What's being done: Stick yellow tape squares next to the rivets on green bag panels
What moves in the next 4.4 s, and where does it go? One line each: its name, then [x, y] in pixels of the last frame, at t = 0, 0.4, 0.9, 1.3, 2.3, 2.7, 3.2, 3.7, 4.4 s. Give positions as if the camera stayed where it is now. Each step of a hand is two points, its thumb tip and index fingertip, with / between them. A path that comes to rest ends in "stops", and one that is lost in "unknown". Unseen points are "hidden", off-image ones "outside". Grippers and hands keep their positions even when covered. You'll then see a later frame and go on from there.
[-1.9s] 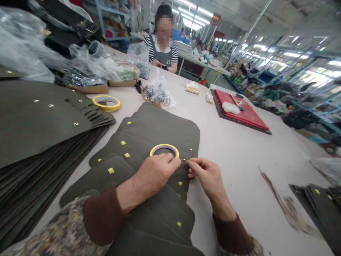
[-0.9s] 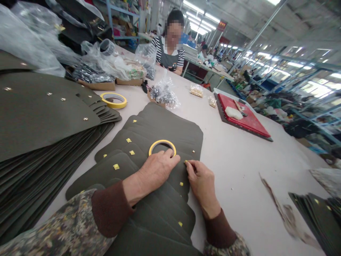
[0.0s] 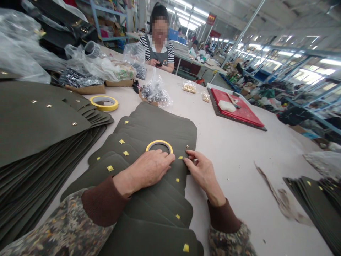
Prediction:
yellow tape roll: [159, 150] [158, 149] [163, 153] [163, 151] [163, 151] [162, 151] [164, 151] [167, 155] [167, 151]
yellow tape square: [181, 158] [178, 166] [177, 175] [176, 184] stops
yellow tape square: hidden hidden hidden [178, 161] [185, 168] [186, 167] hidden hidden hidden
left hand: [168, 166]/[169, 164] [169, 161]/[170, 164] [173, 166]/[178, 156] [171, 162]/[174, 165] [172, 165]/[174, 168] [172, 165]/[174, 167] [174, 164]/[177, 166] [175, 167]/[182, 156] [177, 165]/[178, 170]
right hand: [187, 159]/[186, 152] [187, 165]/[182, 162] [181, 164]/[176, 163] [183, 165]/[178, 167] [187, 167]/[187, 171] [190, 167]/[191, 165] [186, 170]/[184, 174] [184, 166]/[178, 165] [185, 159]/[184, 162]

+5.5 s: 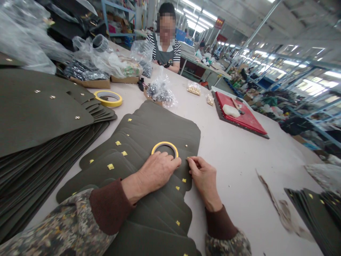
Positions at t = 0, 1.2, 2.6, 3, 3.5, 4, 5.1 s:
left hand: [174, 166]/[174, 168] [172, 162]/[184, 148] [171, 164]/[172, 166] [173, 163]/[173, 165] [174, 163]/[184, 156] [175, 164]/[178, 163] [172, 165]/[172, 167]
right hand: [190, 159]/[188, 161] [187, 162]/[184, 157] [184, 167]/[182, 170] [185, 170]/[184, 172] [185, 169]/[182, 173] [185, 165]/[179, 167] [186, 150]/[186, 145]

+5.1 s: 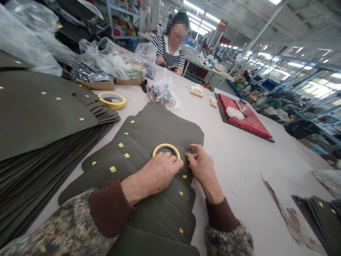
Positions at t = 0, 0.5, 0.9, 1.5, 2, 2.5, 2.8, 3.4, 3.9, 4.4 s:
yellow tape roll: [166, 154] [167, 153] [166, 150] [173, 156] [170, 160] [169, 150] [172, 150] [172, 154] stops
yellow tape square: hidden hidden hidden hidden [184, 168] [194, 166] [192, 167] [190, 172] [191, 171] [190, 167]
left hand: [176, 169]/[176, 171] [179, 166]/[179, 169] [176, 162]/[180, 162] [180, 170]/[190, 157] [181, 171]/[181, 171] [181, 164]/[181, 165] [179, 164]/[181, 165] [180, 169]/[182, 171] stops
right hand: [189, 154]/[189, 149] [188, 157]/[186, 159] [194, 167]/[192, 165] [191, 172]/[187, 167] [189, 174]/[185, 174] [195, 165]/[194, 167] [193, 166]/[192, 169] [192, 171]/[191, 175] [194, 171]/[195, 175] [193, 168]/[191, 172]

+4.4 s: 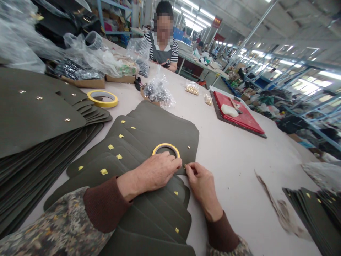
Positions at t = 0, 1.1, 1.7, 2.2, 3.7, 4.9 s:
yellow tape roll: [166, 154] [168, 153] [165, 151] [164, 152] [58, 145] outside
bunch of green bag panels: [134, 206] [134, 206] [134, 206] [134, 206] [138, 204] outside
yellow tape square: [185, 166] hidden [183, 179] [183, 179] hidden hidden
yellow tape square: hidden [182, 164] [188, 158] [187, 157] hidden hidden
left hand: [175, 168]/[177, 171] [177, 164]/[178, 168] [174, 165]/[174, 166] [173, 165]/[174, 167] [86, 170]/[104, 134] outside
right hand: [188, 166]/[186, 170] [187, 168]/[182, 169] [189, 157]/[188, 161] [190, 157]/[192, 155] [160, 147]/[163, 144] outside/[109, 212]

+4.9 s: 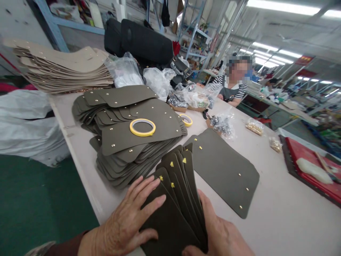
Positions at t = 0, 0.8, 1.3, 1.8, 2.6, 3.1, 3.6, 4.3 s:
bunch of green bag panels: [172, 210] [150, 234] [160, 238] [161, 228] [214, 225] [187, 228] [195, 228] [197, 224]
left hand: [152, 227]/[163, 199] [140, 220]/[159, 180] [150, 212]/[161, 196] [144, 219]/[159, 200] [153, 209]/[161, 230] [174, 197]/[175, 202] [156, 203]/[175, 166] [149, 202]/[154, 209]
right hand: [195, 252]/[190, 192] [196, 235]/[187, 210] [193, 242]/[183, 207] [196, 240]/[186, 214] [234, 229]/[234, 222] [216, 247]/[207, 222] outside/[209, 220] [227, 234]/[218, 221]

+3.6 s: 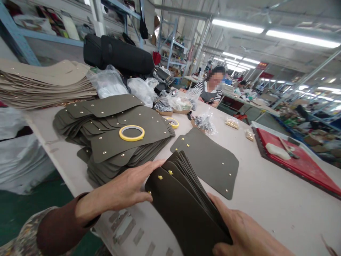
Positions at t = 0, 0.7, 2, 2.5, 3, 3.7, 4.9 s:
bunch of green bag panels: [186, 210] [188, 207] [198, 234] [200, 237] [200, 235] [195, 231] [197, 226]
left hand: [152, 198]/[165, 162] [145, 198]/[150, 203] [187, 224]/[211, 214] [186, 225]/[223, 220] [191, 225]/[223, 219] [194, 227]/[222, 218] [186, 219]/[223, 214]
right hand: [224, 251]/[198, 203] [212, 209]/[206, 204] outside outside unknown

